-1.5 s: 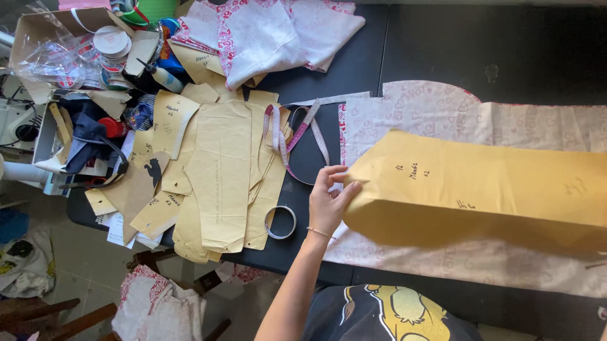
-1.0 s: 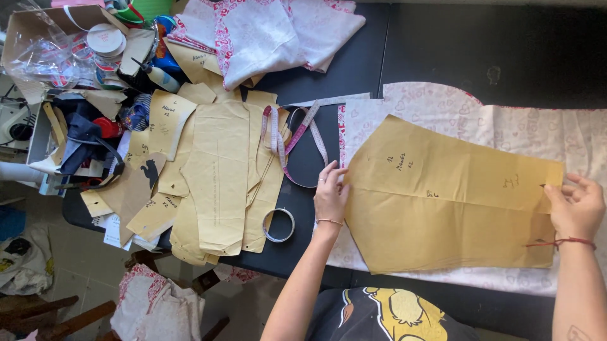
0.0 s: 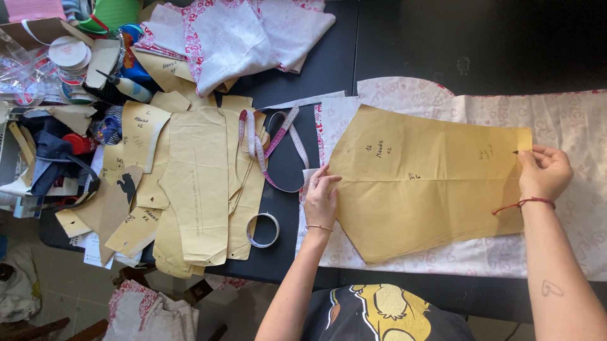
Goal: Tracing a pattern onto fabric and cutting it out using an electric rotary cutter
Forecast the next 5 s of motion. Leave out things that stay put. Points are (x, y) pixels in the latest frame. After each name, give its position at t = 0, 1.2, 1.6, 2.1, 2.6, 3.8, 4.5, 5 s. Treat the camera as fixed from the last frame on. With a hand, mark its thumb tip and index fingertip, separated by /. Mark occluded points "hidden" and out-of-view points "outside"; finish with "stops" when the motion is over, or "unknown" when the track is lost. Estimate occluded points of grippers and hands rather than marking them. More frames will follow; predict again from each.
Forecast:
white fabric sheet with pink print: (555, 133) (569, 190) (572, 178) (555, 184) stops
blue pen: hidden hidden (508, 252) outside (516, 215) (508, 214) (531, 212) (563, 153)
left hand: (331, 192)/(338, 181) (502, 265)/(540, 257) (512, 245)/(568, 235) (491, 241)/(506, 241) (453, 222)/(448, 194) (353, 214)/(338, 194) (467, 212)/(468, 179) (526, 207)/(528, 147)
right hand: (522, 152)/(535, 149) (585, 266)/(576, 269) (523, 260)/(523, 256) outside (494, 211)/(505, 192) (486, 210)/(493, 192) (504, 207)/(515, 183) (551, 142)/(555, 139)

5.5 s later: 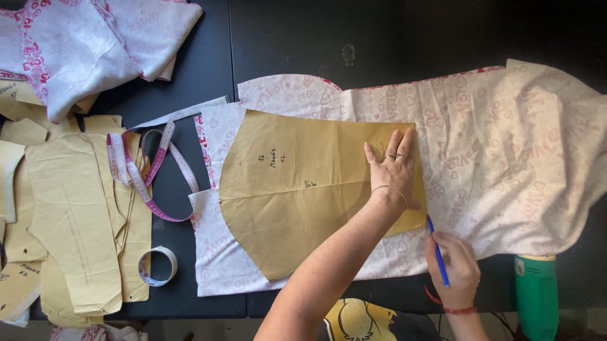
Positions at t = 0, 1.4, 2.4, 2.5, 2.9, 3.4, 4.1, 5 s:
blue pen: (438, 251) (446, 140) (244, 228) (236, 212) (228, 159) (262, 93) (299, 267) (489, 174)
left hand: (418, 211)/(413, 141) (304, 173)/(256, 122) (306, 262)/(302, 238) (302, 267)/(299, 236) (288, 280)/(291, 234) (285, 261)/(298, 232) (278, 278)/(271, 259) (240, 243)/(228, 233)
right hand: (431, 240)/(434, 237) (426, 133)/(429, 136) (231, 251)/(232, 249) (222, 235)/(224, 232) (209, 180)/(210, 177) (237, 107)/(242, 103) (283, 289)/(278, 285) (477, 185)/(509, 171)

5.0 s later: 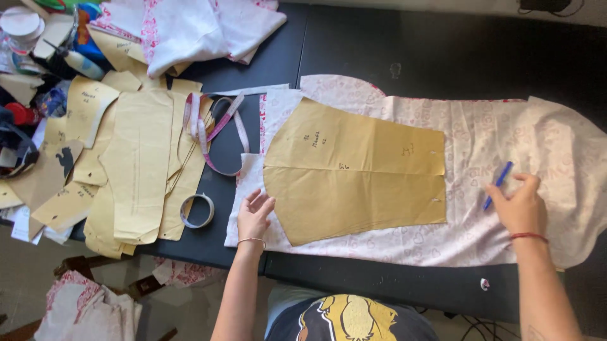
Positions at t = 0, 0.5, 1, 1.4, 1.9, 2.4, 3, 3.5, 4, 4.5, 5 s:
tan paper sleeve pattern: (353, 172) (360, 189) outside outside outside hidden hidden hidden hidden hidden hidden
green electric rotary cutter: (544, 298) (544, 298) (544, 298) (544, 298) (544, 298) (544, 298) (542, 286) outside outside (490, 329) (488, 294)
left hand: (272, 197)/(261, 191) (277, 195)/(277, 197) (333, 266)/(332, 265) outside outside outside (375, 301)/(382, 289) (460, 286)/(462, 238) (443, 277)/(458, 267) (439, 276)/(455, 270) (436, 278)/(450, 269)
right hand: (486, 187)/(515, 179) (438, 221)/(441, 220) outside outside outside outside (523, 300)/(562, 294) outside (480, 331)/(491, 324) (476, 313)/(483, 316) (471, 279)/(476, 278)

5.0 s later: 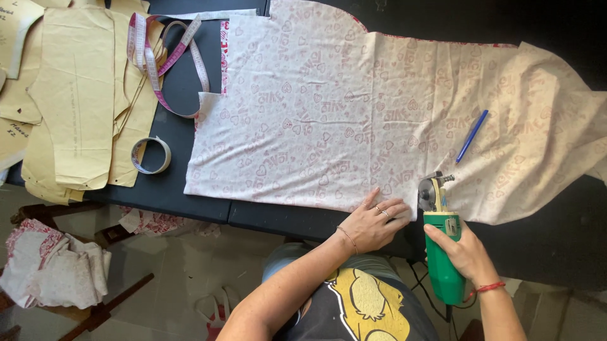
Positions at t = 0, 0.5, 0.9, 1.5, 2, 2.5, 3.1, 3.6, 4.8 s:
green electric rotary cutter: (443, 242) (442, 198) (445, 161) (449, 105) (460, 58) (495, 184) (467, 166) (425, 165) (280, 182)
left hand: (395, 226)/(409, 218) (396, 225)/(402, 221) (395, 222)/(402, 219) (396, 222)/(401, 218) (396, 228)/(410, 222) (399, 232)/(414, 203) (399, 233)/(412, 204) (399, 232)/(409, 208) (346, 240)/(351, 238)
right hand: (428, 227)/(433, 227) (426, 184)/(426, 196) (429, 148)/(429, 159) (433, 90)/(435, 112) (442, 53)/(448, 60) (504, 205)/(484, 187) (473, 187)/(450, 160) (432, 186)/(410, 164) (286, 204)/(283, 184)

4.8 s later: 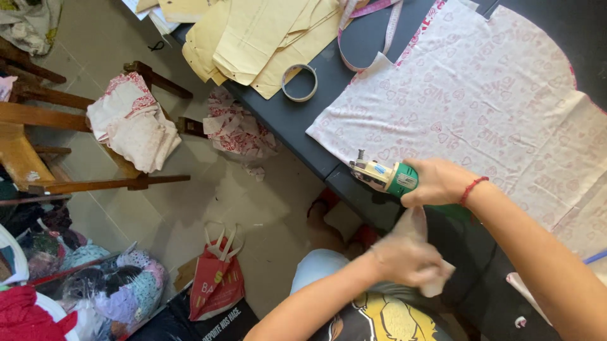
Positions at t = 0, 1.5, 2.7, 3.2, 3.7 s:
green electric rotary cutter: (406, 180) (372, 172) (378, 74) (403, 54) (432, 30)
narrow pink-print fabric scrap: (422, 251) (328, 133) outside outside outside
left hand: (437, 270)/(439, 271) (339, 130)/(339, 137) outside outside outside
right hand: (408, 204)/(410, 184) (355, 165)/(374, 167) (381, 46)/(390, 76) (410, 28)/(408, 55) (443, 2)/(436, 31)

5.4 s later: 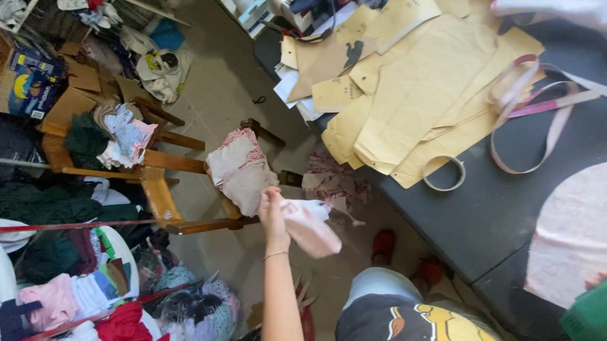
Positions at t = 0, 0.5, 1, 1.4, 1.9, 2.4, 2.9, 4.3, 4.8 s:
sleeve-shaped pink-print fabric piece: (574, 232) (574, 232) (574, 232) outside (593, 280) (553, 251) stops
narrow pink-print fabric scrap: (308, 225) (306, 167) hidden hidden hidden hidden hidden hidden hidden
left hand: (270, 189)/(278, 193) (280, 153)/(289, 156) (421, 239)/(429, 240) outside (515, 299)/(527, 313) outside outside outside outside

